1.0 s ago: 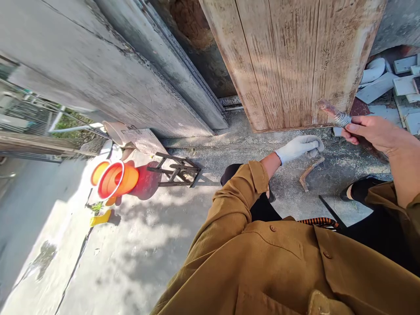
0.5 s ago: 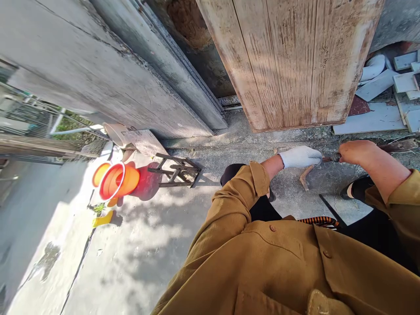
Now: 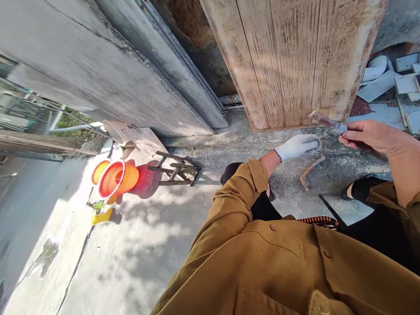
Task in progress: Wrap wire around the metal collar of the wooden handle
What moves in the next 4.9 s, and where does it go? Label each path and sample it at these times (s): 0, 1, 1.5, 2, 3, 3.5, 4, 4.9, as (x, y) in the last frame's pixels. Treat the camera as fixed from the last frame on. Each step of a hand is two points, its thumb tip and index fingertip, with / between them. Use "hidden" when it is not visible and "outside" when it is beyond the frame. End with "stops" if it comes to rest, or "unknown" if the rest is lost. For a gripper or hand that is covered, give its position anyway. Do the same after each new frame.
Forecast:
wooden handle with wire-wrapped collar: (338, 150) (341, 128) (336, 153) (344, 132) (325, 170) (325, 133) (332, 147) (322, 168)
thin grey wire: (320, 144) (318, 142) (323, 153) (320, 144) (309, 151) (314, 149) (308, 147) (311, 155)
left hand: (321, 144)/(319, 151) (321, 141)/(319, 148) (323, 155)/(319, 159) (328, 142)/(321, 149) (303, 146)/(306, 149) (311, 154)/(311, 157) (310, 149)/(310, 154) (306, 153)/(308, 157)

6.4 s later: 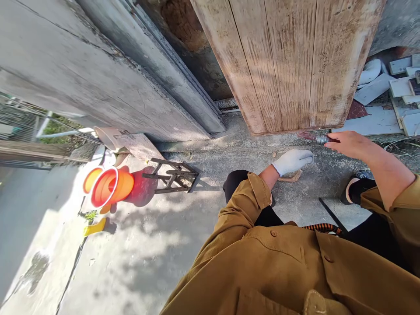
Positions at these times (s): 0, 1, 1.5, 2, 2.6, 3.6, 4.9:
wooden handle with wire-wrapped collar: (322, 139) (326, 138) (323, 173) (324, 135) (320, 169) stops
right hand: (321, 144)/(327, 147) (327, 143)/(333, 146) (328, 176)/(332, 176) (322, 141)/(329, 145) (325, 175)/(328, 173) (322, 177)/(328, 174) (326, 178)/(335, 175)

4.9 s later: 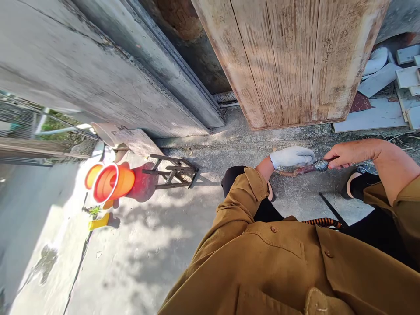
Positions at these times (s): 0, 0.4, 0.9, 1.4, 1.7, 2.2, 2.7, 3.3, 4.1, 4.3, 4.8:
wooden handle with wire-wrapped collar: (322, 164) (343, 109) (322, 159) (335, 116) (330, 124) (332, 140) (328, 127) (342, 116) (319, 157) (333, 132) (326, 133)
thin grey wire: (314, 157) (317, 151) (310, 149) (317, 149) (319, 154) (314, 146) (317, 153) (314, 145) (309, 145) (311, 143) (319, 158)
curved wooden stick: (289, 174) (289, 174) (290, 181) (292, 180) (297, 180) (299, 179) (305, 174) (299, 170) (293, 173) stops
left hand: (315, 160)/(313, 163) (320, 154)/(315, 159) (308, 151)/(308, 155) (317, 151)/(315, 157) (327, 156)/(316, 161) (317, 145)/(312, 151) (327, 153)/(315, 159) (320, 143)/(312, 151) (310, 145)/(307, 149) (313, 144)/(310, 149) (320, 159)/(316, 164)
right hand: (327, 173)/(336, 170) (334, 119)/(336, 126) (325, 163)/(331, 162) (327, 124)/(337, 131) (329, 131)/(338, 135) (331, 147)/(337, 150) (328, 133)/(337, 137) (336, 125)/(342, 134) (323, 162)/(330, 162) (328, 141)/(338, 146) (330, 140)/(339, 143)

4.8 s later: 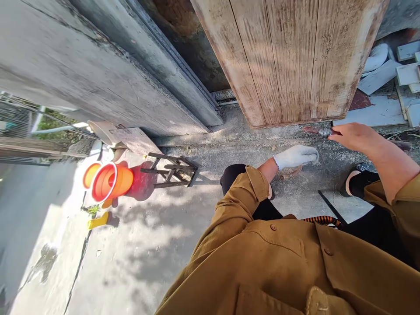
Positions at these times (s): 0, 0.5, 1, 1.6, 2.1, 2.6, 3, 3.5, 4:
wooden handle with wire-wrapped collar: (325, 131) (330, 134) (328, 128) (335, 131) (328, 139) (327, 153) (332, 125) (322, 155) (328, 120)
thin grey wire: (318, 156) (312, 143) (317, 154) (314, 145) (316, 152) (314, 146) (317, 152) (305, 142) (317, 153)
curved wooden stick: (292, 173) (296, 171) (294, 181) (295, 181) (295, 181) (295, 181) (300, 174) (307, 176) (307, 173)
left hand: (319, 157)/(315, 162) (318, 142)/(312, 148) (327, 159)/(316, 162) (318, 145)/(312, 150) (327, 155)/(314, 159) (318, 146)/(311, 150) (328, 152)/(315, 158) (307, 138)/(304, 144) (327, 153)/(316, 159)
right hand: (329, 138)/(338, 141) (329, 142)/(336, 144) (331, 133)/(338, 136) (332, 139)/(339, 143) (331, 144)/(338, 146) (330, 158)/(335, 160) (332, 132)/(341, 136) (325, 159)/(336, 159) (325, 127)/(332, 133)

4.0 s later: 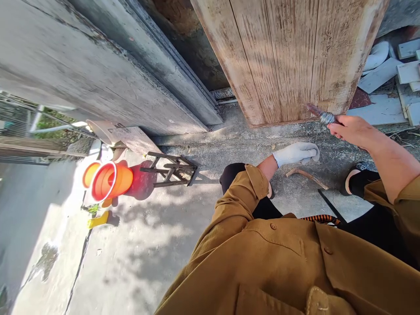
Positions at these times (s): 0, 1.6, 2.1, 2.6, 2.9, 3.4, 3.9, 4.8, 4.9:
wooden handle with wire-wrapped collar: (328, 119) (329, 158) (331, 115) (322, 164) (320, 151) (327, 127) (324, 148) (321, 153) (319, 157)
thin grey wire: (318, 152) (312, 145) (313, 143) (314, 150) (312, 144) (318, 152) (311, 142) stops
curved wooden stick: (307, 175) (307, 175) (307, 175) (307, 175) (307, 175) (291, 167) (293, 167) stops
left hand: (327, 152)/(316, 158) (313, 144)/(308, 150) (317, 140)/(312, 148) (318, 151)/(312, 153) (318, 145)/(312, 149) (323, 152)/(315, 158) (315, 141)/(311, 145) (312, 143)/(309, 148) (311, 141)/(308, 147)
right hand: (325, 126)/(332, 132) (336, 164)/(342, 162) (327, 120)/(329, 128) (326, 169)/(334, 167) (322, 158)/(331, 157) (331, 135)/(338, 138) (326, 154)/(335, 155) (323, 159)/(335, 158) (323, 161)/(334, 160)

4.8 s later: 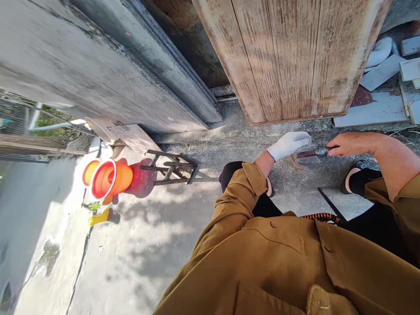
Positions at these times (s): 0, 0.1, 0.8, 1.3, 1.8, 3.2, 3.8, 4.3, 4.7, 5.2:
wooden handle with wire-wrapped collar: (322, 151) (320, 155) (325, 126) (325, 146) (329, 121) (330, 154) (335, 111) (328, 128) (326, 159) (333, 126)
thin grey wire: (311, 141) (310, 141) (316, 148) (314, 140) (317, 147) (318, 156) (319, 146) (319, 151) (313, 145) (316, 146)
left hand: (313, 141)/(309, 146) (311, 139)/(309, 145) (318, 149)/(315, 154) (319, 141)/(312, 144) (321, 148)/(315, 155) (317, 157)/(314, 162) (323, 148)/(317, 154) (325, 153)/(316, 159) (313, 143)/(310, 149) (321, 147)/(314, 153)
right hand: (324, 157)/(335, 157) (323, 160)/(335, 159) (327, 133)/(338, 136) (327, 154)/(336, 156) (327, 127)/(338, 132) (334, 158)/(343, 158) (330, 118)/(336, 123) (330, 133)/(342, 137) (331, 165)/(340, 164) (334, 131)/(344, 135)

